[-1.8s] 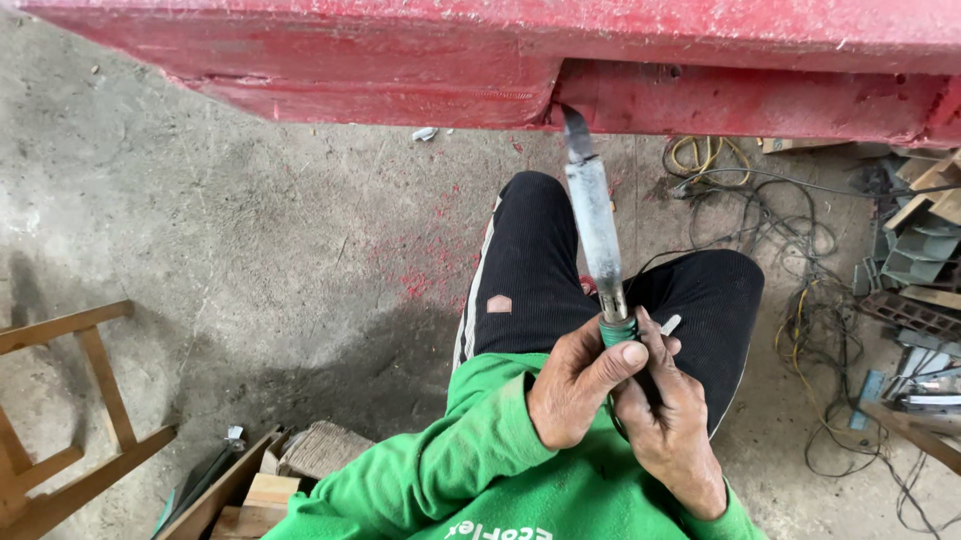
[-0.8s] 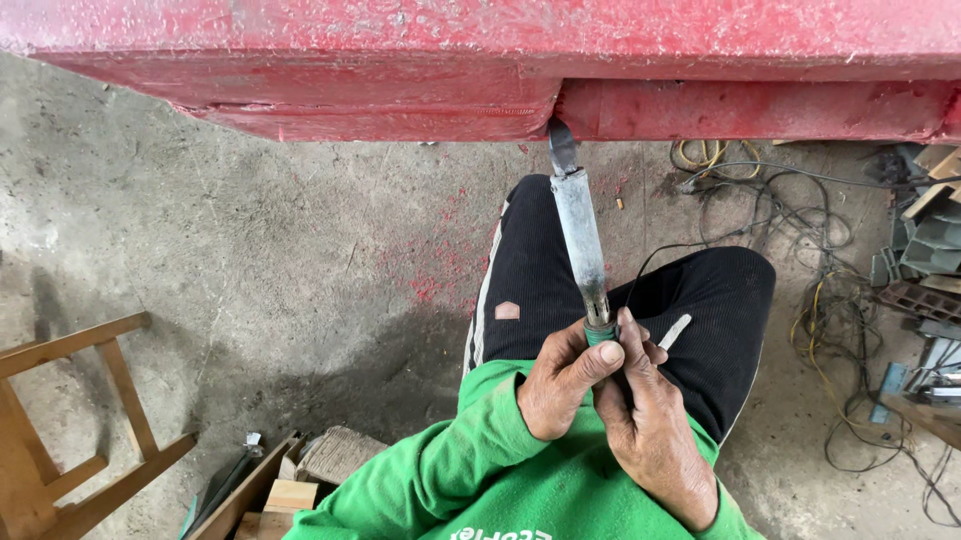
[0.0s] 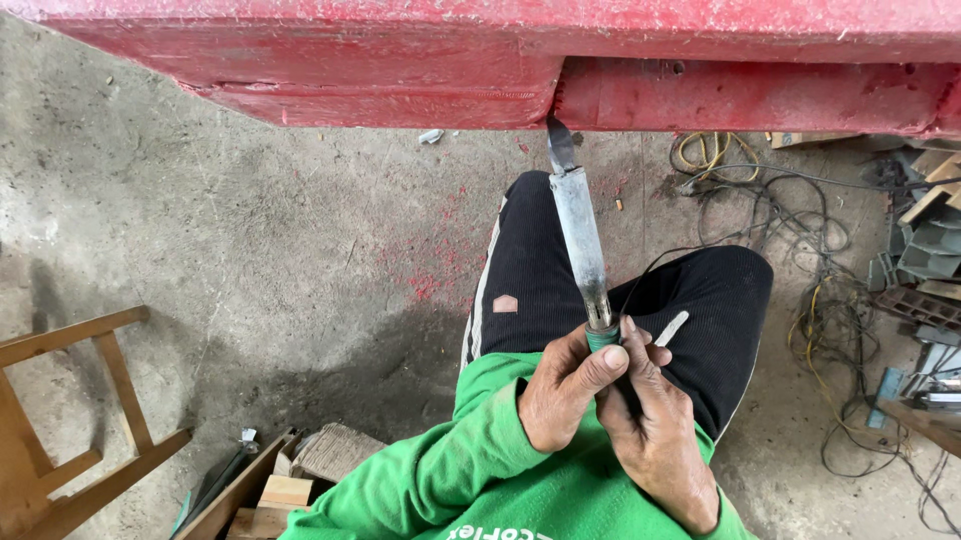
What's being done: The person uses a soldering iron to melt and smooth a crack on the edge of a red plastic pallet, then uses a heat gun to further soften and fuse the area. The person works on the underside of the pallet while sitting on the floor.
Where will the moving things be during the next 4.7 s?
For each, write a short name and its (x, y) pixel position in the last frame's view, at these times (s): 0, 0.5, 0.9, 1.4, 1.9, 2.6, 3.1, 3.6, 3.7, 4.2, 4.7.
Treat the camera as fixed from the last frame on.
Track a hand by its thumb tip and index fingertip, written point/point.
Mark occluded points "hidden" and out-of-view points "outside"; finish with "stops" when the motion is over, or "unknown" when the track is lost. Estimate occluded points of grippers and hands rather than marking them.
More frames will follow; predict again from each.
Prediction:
soldering iron with green and black handle: (592, 279) (585, 274) (581, 277) (573, 269) outside outside outside outside outside hidden hidden
left hand: (616, 350)/(645, 343) (605, 344)/(629, 335) (604, 347)/(629, 338) (614, 351)/(635, 321) outside outside outside outside outside unknown
right hand: (608, 384)/(626, 320) (594, 374)/(619, 309) (592, 374)/(613, 309) (607, 381)/(620, 313) (950, 529)/outside outside outside outside outside unknown

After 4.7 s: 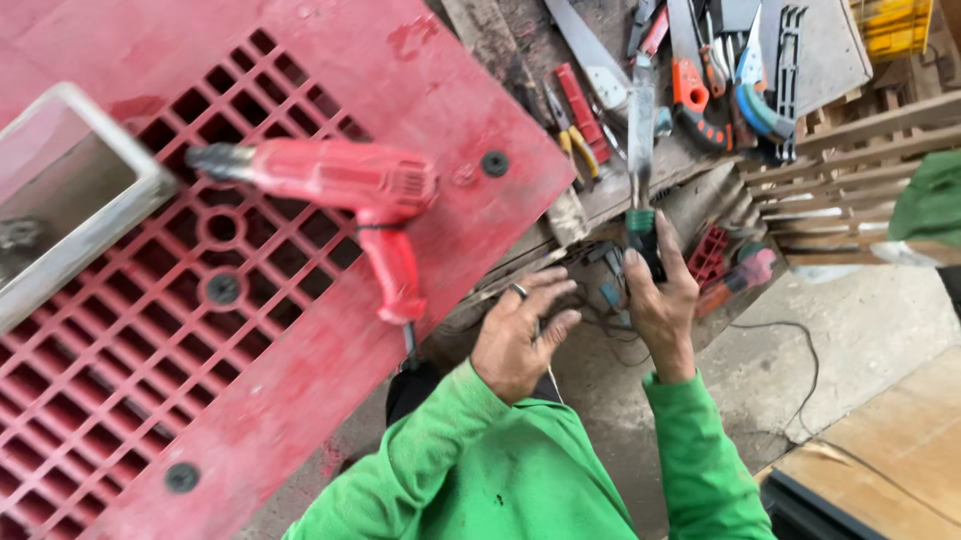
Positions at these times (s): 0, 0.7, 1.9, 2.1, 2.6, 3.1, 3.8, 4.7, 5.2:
soldering iron with green and black handle: (640, 168) (548, 45) (448, 167) (421, 193) (89, 435) (60, 405) (56, 464) (269, 531) outside
red heat gun: (345, 183) (345, 183) (256, 230) (259, 288) outside outside outside outside outside
left hand: (576, 316)/(571, 282) (486, 220)/(475, 204) (333, 280)/(293, 278) (344, 347)/(291, 338) outside outside outside outside outside
right hand: (631, 253)/(655, 214) (571, 101)/(580, 72) (460, 211)/(454, 167) (438, 251)/(434, 211) (183, 490)/(159, 429) (162, 449)/(119, 402) (146, 518)/(113, 457) outside outside

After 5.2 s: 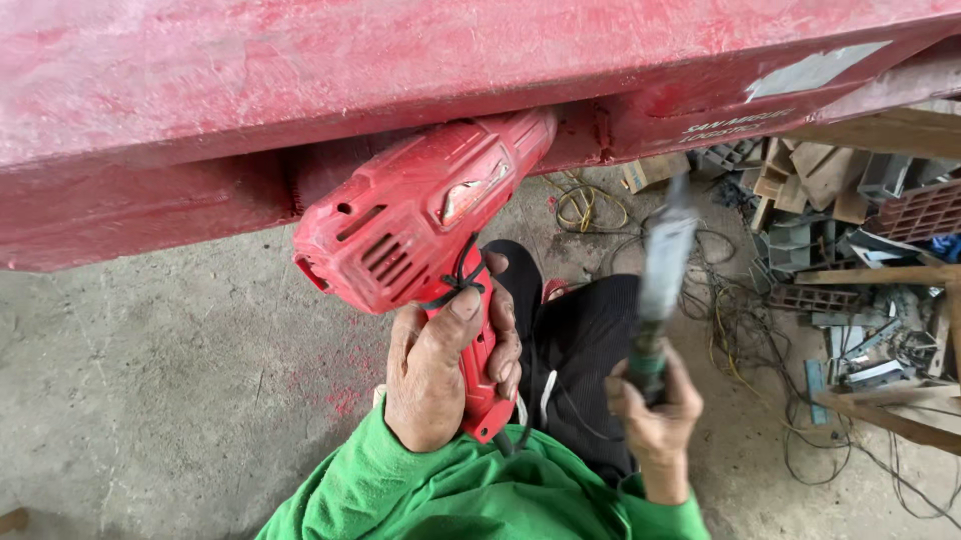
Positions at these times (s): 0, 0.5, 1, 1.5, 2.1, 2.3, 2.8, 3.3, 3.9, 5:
soldering iron with green and black handle: (653, 312) (588, 318) (583, 310) (599, 315) (600, 308) (600, 308) (602, 303) (595, 301) stops
red heat gun: (438, 207) (438, 212) (449, 207) (447, 217) (465, 225) (469, 229) (468, 231) (469, 234) (469, 236) (458, 226)
left hand: (471, 295)/(497, 263) (474, 286)/(500, 259) (486, 286)/(504, 260) (484, 299)/(500, 268) (494, 327)/(506, 293) (502, 328)/(514, 295) (504, 335)/(512, 298) (506, 338)/(512, 299) (507, 338)/(513, 299) (477, 330)/(503, 294)
right hand: (622, 379)/(647, 335) (574, 362)/(574, 333) (578, 365)/(565, 339) (586, 366)/(585, 341) (589, 359)/(588, 336) (587, 359)/(585, 335) (588, 355)/(587, 330) stops

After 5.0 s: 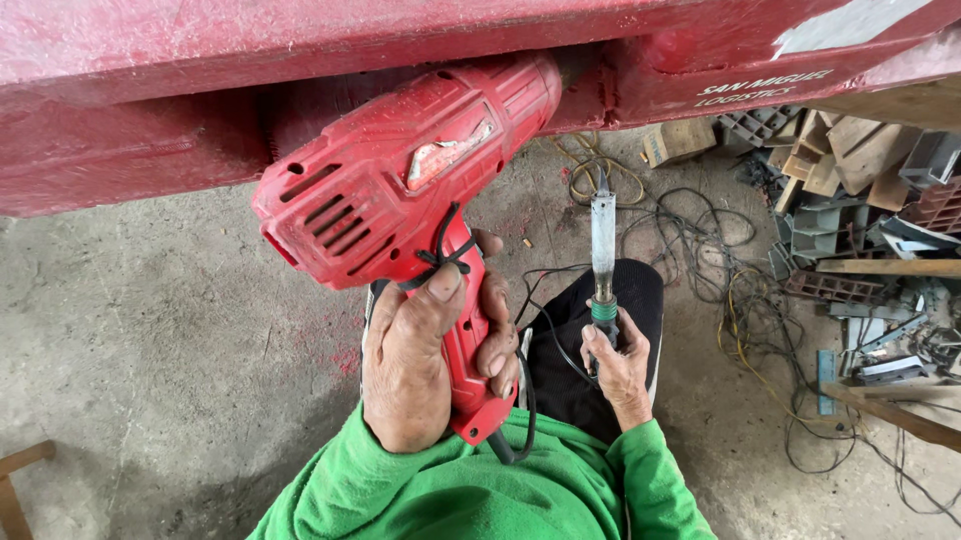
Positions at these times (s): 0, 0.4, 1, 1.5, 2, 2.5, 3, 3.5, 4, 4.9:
red heat gun: (428, 165) (430, 170) (456, 178) (450, 170) (435, 156) (446, 157) (443, 156) (435, 151) (435, 152) (445, 151)
left hand: (441, 281)/(481, 248) (462, 275)/(491, 240) (497, 277)/(507, 241) (490, 272)/(499, 233) (472, 248)/(499, 220) (492, 250)/(513, 219) (490, 247)/(515, 220) (482, 240)/(507, 216) (480, 239)/(509, 216) (490, 235)/(518, 215)

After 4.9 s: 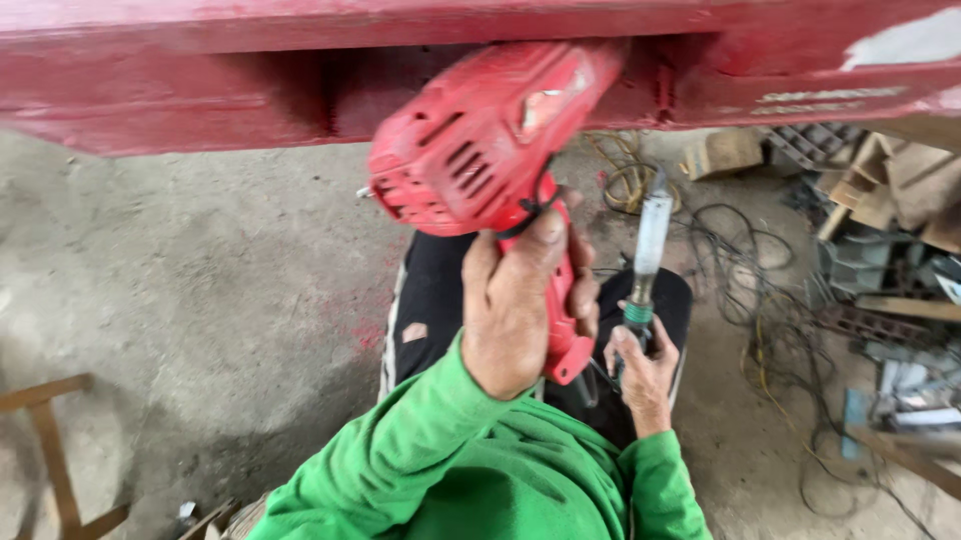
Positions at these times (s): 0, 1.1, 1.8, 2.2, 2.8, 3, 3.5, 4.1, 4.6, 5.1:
red heat gun: (510, 132) (502, 124) (503, 128) (504, 132) (510, 132) (508, 138) (516, 141) (522, 144) (526, 152) (534, 150)
left hand: (547, 220)/(573, 204) (533, 211)/(563, 194) (532, 224)/(564, 207) (536, 224)/(565, 207) (530, 234)/(563, 216) (529, 232)/(560, 213) (536, 236)/(556, 217) (539, 247)/(561, 227) (544, 255)/(562, 235) (557, 262)/(567, 234)
right hand: (623, 330)/(627, 306) (621, 323)/(626, 302) (622, 322)/(626, 301) (622, 320)/(626, 300) (624, 319)/(627, 298) (621, 323)/(627, 301) (626, 315)/(634, 298) stops

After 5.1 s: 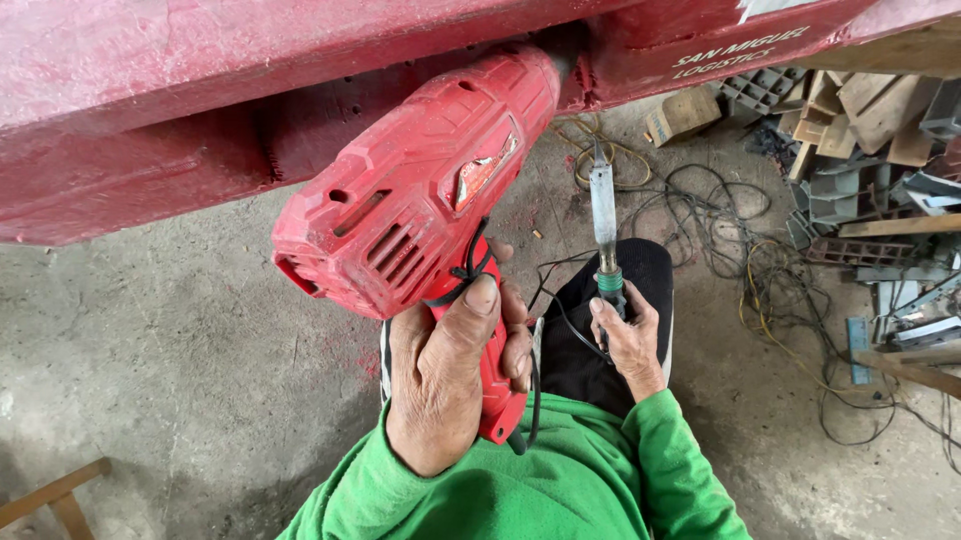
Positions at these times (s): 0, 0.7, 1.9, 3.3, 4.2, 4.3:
red heat gun: (438, 177) (450, 186) (460, 178) (427, 179) (420, 171) (420, 171)
left hand: (479, 288)/(494, 253) (493, 297)/(505, 258) (492, 287)/(510, 257) (462, 289)/(487, 254) (459, 276)/(484, 242) (461, 275)/(486, 242)

